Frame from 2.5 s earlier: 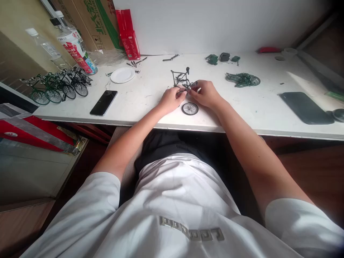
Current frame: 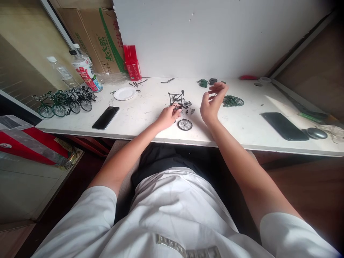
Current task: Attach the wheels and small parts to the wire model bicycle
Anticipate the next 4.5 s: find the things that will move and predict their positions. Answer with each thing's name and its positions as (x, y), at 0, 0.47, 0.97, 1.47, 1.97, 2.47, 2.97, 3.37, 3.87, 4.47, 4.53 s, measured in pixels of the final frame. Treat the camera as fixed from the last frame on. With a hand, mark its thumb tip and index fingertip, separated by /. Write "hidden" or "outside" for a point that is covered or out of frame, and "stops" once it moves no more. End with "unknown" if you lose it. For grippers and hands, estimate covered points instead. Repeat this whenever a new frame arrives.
wire model bicycle frame: (177, 100) (177, 100) (177, 100) (168, 94) (166, 93) (168, 94) (175, 95) (175, 95) (176, 94) (178, 99) (176, 99)
small black screwdriver: (176, 110) (177, 109) (176, 109) (169, 104) (167, 105) (169, 106) hidden hidden hidden hidden hidden
left hand: (182, 110)/(181, 109) (181, 110)/(181, 109) (181, 109)/(181, 107) (173, 101)/(173, 103) (169, 99)/(170, 102) (172, 99)/(172, 102) (179, 102)/(178, 104) (179, 101)/(178, 102) (181, 103)/(179, 101) (184, 104)/(179, 106) (184, 105)/(178, 106)
right hand: (207, 90)/(212, 82) (203, 92)/(204, 85) (191, 94)/(193, 89) (183, 129)/(183, 119) (184, 132)/(182, 119) (180, 121)/(181, 112) (178, 104)/(181, 105) (179, 102)/(180, 104) (179, 100)/(180, 102) stops

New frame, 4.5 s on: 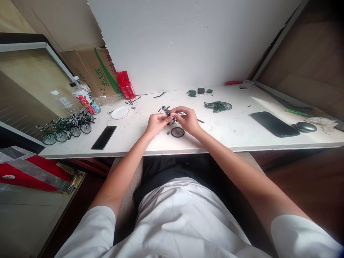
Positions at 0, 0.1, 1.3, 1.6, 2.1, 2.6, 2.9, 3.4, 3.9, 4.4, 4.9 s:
wire model bicycle frame: (168, 113) (167, 113) (169, 116) (167, 115) (166, 117) (168, 118) (168, 119) (168, 121) stops
small black screwdriver: hidden hidden (157, 111) (152, 111) (150, 112) (153, 112) (155, 112) (157, 113) stops
left hand: (174, 117)/(171, 119) (175, 117)/(169, 118) (165, 109)/(162, 106) (159, 107)/(158, 108) (157, 108)/(155, 109) (160, 110)/(159, 110) (162, 110)/(162, 111) (163, 110)/(163, 113) (165, 111)/(165, 113) stops
right hand: (169, 113)/(171, 115) (170, 113)/(170, 115) (175, 110)/(177, 115) (179, 122)/(179, 122) (179, 122)/(179, 122) (177, 123)/(175, 124) (178, 122)/(176, 124) (180, 122)/(177, 124) (180, 121)/(179, 124) (180, 120)/(178, 122) (180, 115)/(180, 118)

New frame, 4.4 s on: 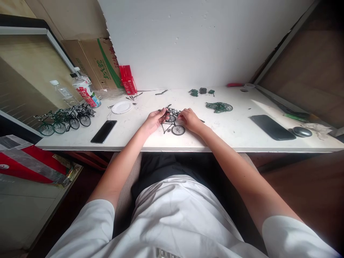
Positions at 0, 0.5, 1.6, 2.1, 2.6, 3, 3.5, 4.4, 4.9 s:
left hand: (167, 108)/(167, 111) (167, 108)/(168, 111) (168, 109)/(169, 112) (169, 110)/(170, 112) (169, 110)/(170, 112) (169, 110)/(170, 113) (170, 111)/(170, 113) (171, 113)/(172, 115) (172, 113)/(172, 115)

